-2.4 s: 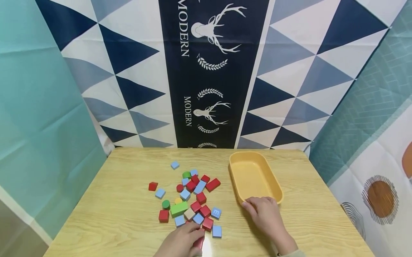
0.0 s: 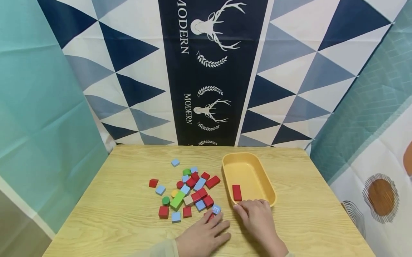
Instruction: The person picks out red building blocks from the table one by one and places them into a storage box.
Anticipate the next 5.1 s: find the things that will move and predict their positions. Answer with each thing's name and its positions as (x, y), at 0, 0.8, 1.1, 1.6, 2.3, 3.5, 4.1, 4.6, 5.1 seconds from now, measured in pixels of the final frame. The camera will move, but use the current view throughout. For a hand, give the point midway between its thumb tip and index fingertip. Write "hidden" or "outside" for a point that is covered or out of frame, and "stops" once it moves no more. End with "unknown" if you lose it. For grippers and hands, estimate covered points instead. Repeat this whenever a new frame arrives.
red cube block: (210, 216) (206, 205) (211, 203) (234, 183) (232, 186) stops
long red block: (212, 182) (212, 182) (212, 182) hidden hidden (217, 183) (229, 170) (232, 177) (230, 179)
left hand: (235, 247) (217, 204) (221, 203) (243, 183) (240, 185) (220, 186) (234, 173) (239, 177) (239, 178)

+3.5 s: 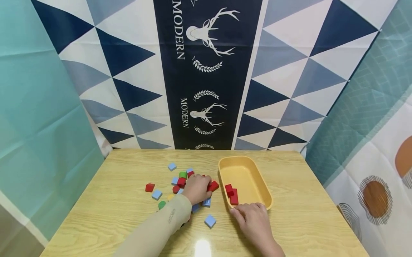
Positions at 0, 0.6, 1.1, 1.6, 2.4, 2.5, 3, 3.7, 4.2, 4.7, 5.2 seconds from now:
long red block: (213, 186) (225, 173) (228, 180) (226, 182) (226, 177) (226, 177) (228, 183) (225, 180) stops
flat red square block: (202, 179) (202, 179) (202, 179) (202, 179) (202, 179) (202, 179) (202, 179) (202, 179) (205, 182) (224, 172) (237, 185)
left hand: (217, 189) (230, 176) (235, 180) (235, 181) (242, 190) (242, 191) (237, 183) (210, 181) (212, 183) (234, 173) (240, 182)

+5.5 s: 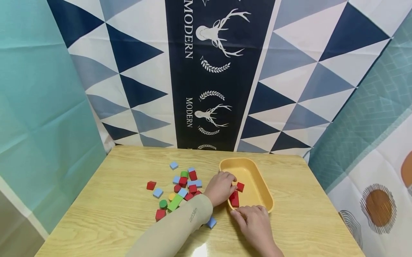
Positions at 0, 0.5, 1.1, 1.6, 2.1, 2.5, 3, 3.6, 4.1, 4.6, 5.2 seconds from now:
red triangular block: (193, 176) (196, 176) (200, 178) (206, 173) (224, 171) (225, 173) (235, 180) stops
red cube block: (183, 182) (183, 182) (183, 182) (183, 182) (183, 182) (183, 182) (183, 182) (184, 181) (186, 180) (227, 174) (232, 187)
left hand: (242, 185) (210, 170) (208, 178) (215, 174) (231, 175) (232, 176) (231, 176) (199, 177) (195, 183) (237, 175) (241, 185)

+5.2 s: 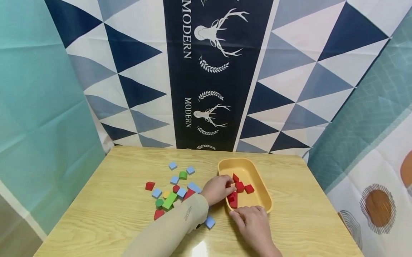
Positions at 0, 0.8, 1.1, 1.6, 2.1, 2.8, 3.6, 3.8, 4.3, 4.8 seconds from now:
yellow plastic storage box: (245, 185) (236, 187) (230, 187) stops
red wedge block: (150, 186) (149, 183) (149, 182) (165, 172) (237, 194) (232, 196) stops
red cube block: (199, 199) (199, 199) (199, 199) (199, 199) (199, 199) (199, 199) (199, 199) (198, 198) (199, 189) (228, 201)
left hand: (240, 185) (156, 184) (158, 185) (176, 178) (244, 197) (244, 199) (204, 193) (206, 201) (209, 192) (234, 199)
right hand: (238, 214) (228, 213) (220, 213) (224, 217) stops

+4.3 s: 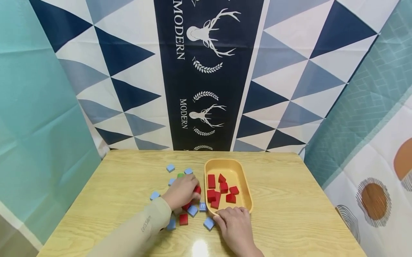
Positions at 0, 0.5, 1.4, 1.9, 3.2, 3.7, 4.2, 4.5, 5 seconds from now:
red cube block: (197, 190) (226, 201) (226, 204) stops
red cube block: (189, 196) (189, 196) (189, 196) (190, 193) (220, 178) stops
left hand: (207, 192) (232, 199) (195, 192) (198, 196) (226, 174) (226, 175) (222, 167) (199, 174) (185, 192)

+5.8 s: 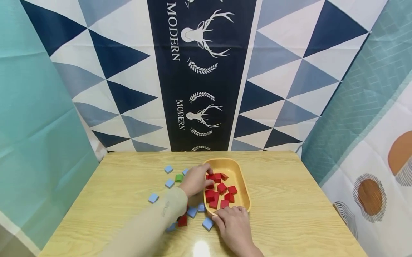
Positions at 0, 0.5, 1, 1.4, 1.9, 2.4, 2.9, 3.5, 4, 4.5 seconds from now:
red cylinder block: (209, 177) (215, 184) (216, 189) stops
red cube block: (183, 206) (183, 206) (183, 206) (183, 206) (185, 205) (191, 191) (215, 178) stops
left hand: (219, 179) (225, 184) (222, 174) (194, 186) (192, 207) (201, 195) (225, 182) (225, 184) (222, 181) (173, 197)

